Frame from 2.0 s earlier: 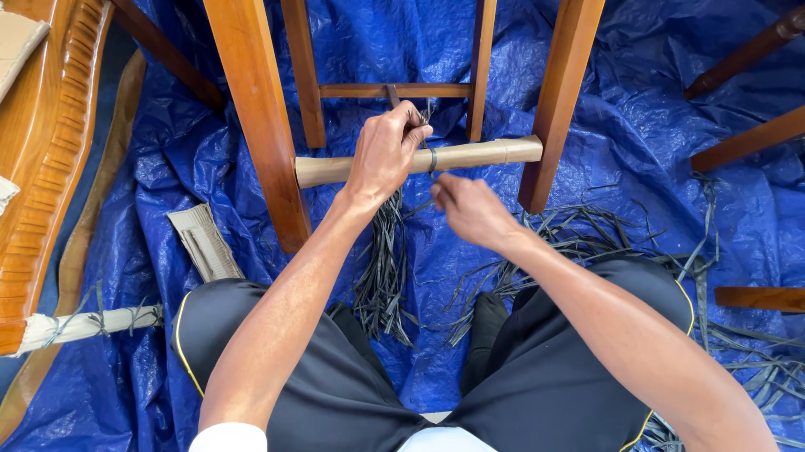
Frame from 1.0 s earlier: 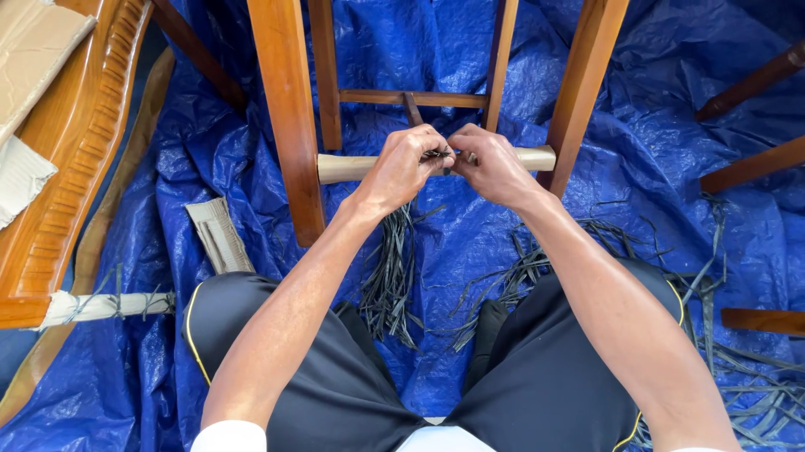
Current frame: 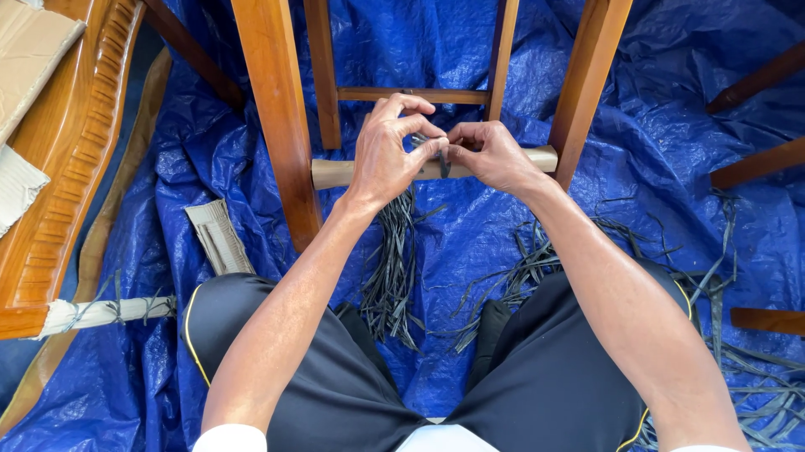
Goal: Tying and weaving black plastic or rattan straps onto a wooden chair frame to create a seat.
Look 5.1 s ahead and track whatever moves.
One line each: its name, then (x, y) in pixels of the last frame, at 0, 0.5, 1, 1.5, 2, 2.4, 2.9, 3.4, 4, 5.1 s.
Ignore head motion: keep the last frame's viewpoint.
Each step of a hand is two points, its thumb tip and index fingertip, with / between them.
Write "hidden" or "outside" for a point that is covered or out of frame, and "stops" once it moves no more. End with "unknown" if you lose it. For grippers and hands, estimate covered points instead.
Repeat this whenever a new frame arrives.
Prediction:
left hand: (447, 148)/(439, 138) (452, 161)/(438, 120) (424, 121)/(431, 117) (445, 151)/(437, 125) (437, 147)/(437, 126) (443, 148)/(439, 142) (435, 177)/(431, 173) (441, 185)/(434, 182) (446, 140)/(434, 149) (446, 144)/(443, 144)
right hand: (442, 149)/(445, 155) (446, 144)/(449, 157) (448, 138)/(456, 154) (452, 143)/(460, 150) (454, 155)/(457, 140) (461, 151)/(458, 142) (459, 121)/(470, 121) (456, 120)/(466, 114) (449, 170)/(451, 158) (458, 158)/(461, 148)

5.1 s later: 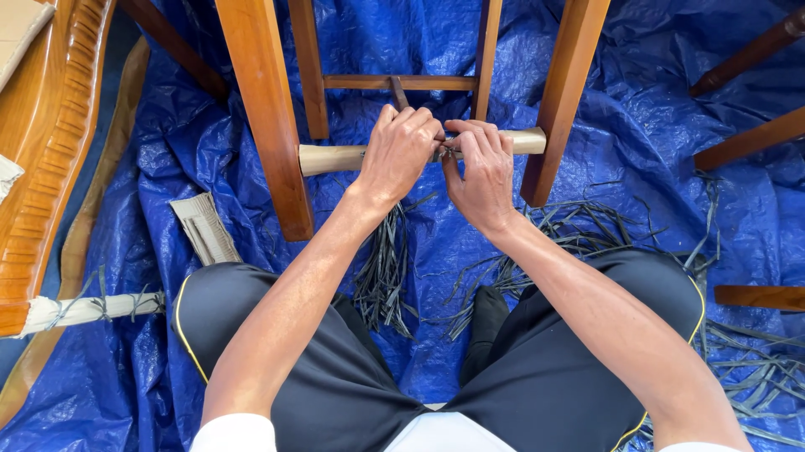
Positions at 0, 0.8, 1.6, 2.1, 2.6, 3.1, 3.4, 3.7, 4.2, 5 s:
left hand: (435, 140)/(432, 140) (434, 142)/(430, 138) (437, 139)/(431, 138) (429, 139)/(428, 133) (434, 151)/(427, 140) (429, 154)/(423, 145) (426, 152)/(419, 144) (425, 148)/(418, 142) (422, 148)/(419, 141) (396, 255)/(388, 248)
right hand: (447, 154)/(450, 144) (447, 136)/(454, 140) (443, 140)/(444, 142) (442, 145)/(443, 149) (442, 144)/(445, 149) (436, 145)/(443, 153) (441, 149)/(447, 154) (440, 156)/(449, 162) (443, 161)/(454, 164) (466, 143)/(474, 133)

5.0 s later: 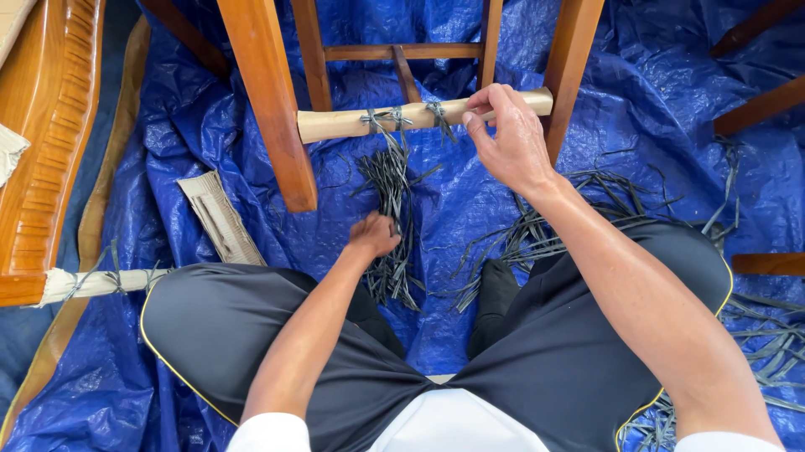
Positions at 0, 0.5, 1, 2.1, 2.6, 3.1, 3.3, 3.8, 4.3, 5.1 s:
dark plastic strap: hidden hidden (395, 205) (477, 114) (462, 90) (469, 95) (453, 123) (453, 136) (451, 122) (451, 120)
left hand: (400, 235)/(392, 228) (403, 250)/(387, 242) (400, 218)/(390, 206) (448, 119)/(446, 98) (462, 96)/(451, 96) (456, 96)/(452, 88) (460, 97)/(453, 100) (459, 101)/(447, 107) (467, 116)/(456, 109) (473, 117)/(457, 117)
right hand: (467, 115)/(475, 104) (471, 121)/(477, 111) (474, 101)/(482, 99) (483, 121)/(475, 126) (466, 95)/(470, 112) (459, 118)/(459, 129) (463, 123)/(461, 135) (454, 141)/(446, 153) (453, 120)/(447, 116) (455, 139)/(470, 130)

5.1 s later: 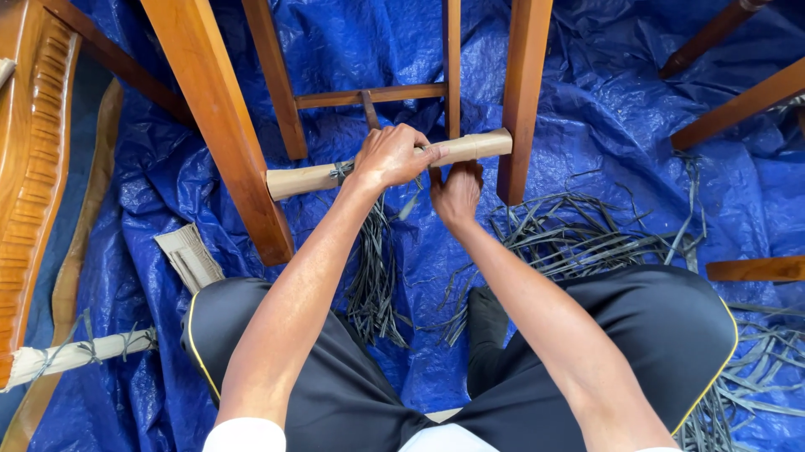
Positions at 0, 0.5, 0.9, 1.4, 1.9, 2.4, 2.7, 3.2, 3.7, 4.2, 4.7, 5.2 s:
dark plastic strap: (425, 153) (423, 177) (431, 170) (425, 149) (425, 153) (421, 154) (432, 141) (426, 148) (421, 145) (419, 150) (425, 151) (420, 156)
left hand: (443, 152)/(429, 152) (442, 151)/(430, 152) (445, 146)/(431, 151) (429, 129)/(420, 119) (419, 122)/(415, 118) (417, 122)/(411, 121) (422, 146)/(418, 141) (421, 128)/(419, 124) (421, 156)/(429, 131) (416, 149)/(426, 140) (417, 136)/(413, 134) (417, 126)/(414, 122)
right hand: (431, 170)/(446, 160) (411, 190)/(426, 172) (431, 185)/(428, 174) (442, 179)/(434, 174) (444, 206)/(431, 197) (447, 164)/(437, 159) (432, 134)/(428, 143) (426, 139)/(424, 145) (421, 151)/(423, 154) (426, 150)/(435, 144) (435, 157)/(438, 151) (433, 159)/(438, 159)

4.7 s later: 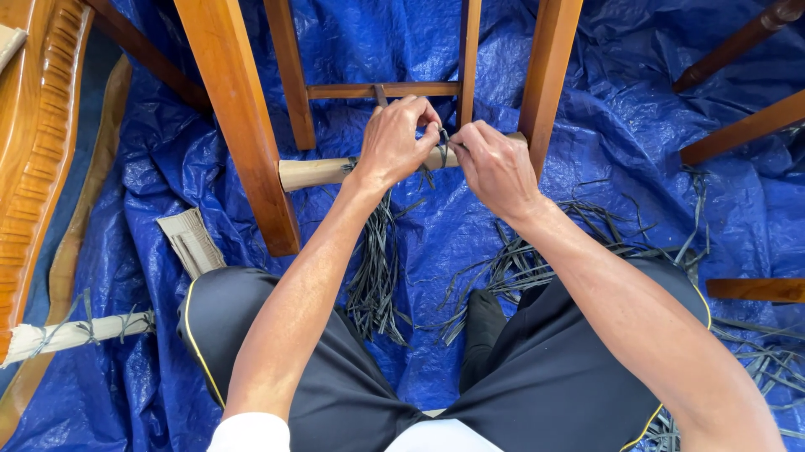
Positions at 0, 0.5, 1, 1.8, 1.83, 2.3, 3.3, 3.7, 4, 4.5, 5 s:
left hand: (436, 128)/(432, 126) (438, 118)/(435, 114) (437, 146)/(425, 126) (426, 179)/(421, 176) (426, 177)/(420, 174) (436, 138)/(425, 140) (433, 155)/(424, 151) (431, 136)/(426, 143) (431, 152)/(433, 130) (437, 158)/(434, 132) (433, 158)/(426, 133)
right hand: (455, 149)/(458, 144) (452, 152)/(456, 152) (444, 138)/(451, 136) (443, 135)/(452, 135) (443, 134)/(451, 134) (439, 136)/(441, 137) (441, 138)/(440, 145) (441, 140)/(443, 148) (441, 146)/(443, 150) (445, 152)/(448, 152) (445, 158)/(446, 143)

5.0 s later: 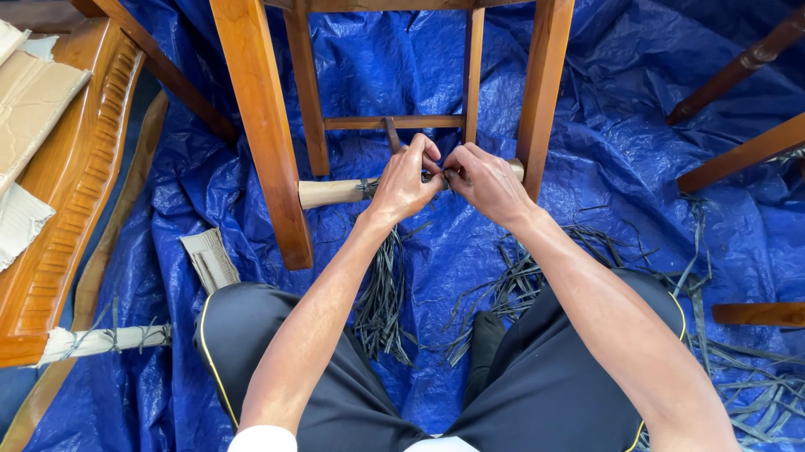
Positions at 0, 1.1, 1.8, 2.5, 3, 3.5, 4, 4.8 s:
left hand: (439, 178)/(432, 155) (436, 173)/(432, 167) (433, 166)/(433, 158) (447, 183)/(447, 173) (444, 181)/(446, 170) (437, 177)/(439, 166) (411, 249)/(413, 242) (411, 280)/(402, 264)
right hand: (450, 178)/(451, 164) (455, 182)/(456, 173) (462, 193)/(466, 187) (459, 190)/(467, 184) (460, 178)/(469, 177) (454, 179)/(463, 172) (449, 174)/(462, 160) (446, 185)/(457, 168)

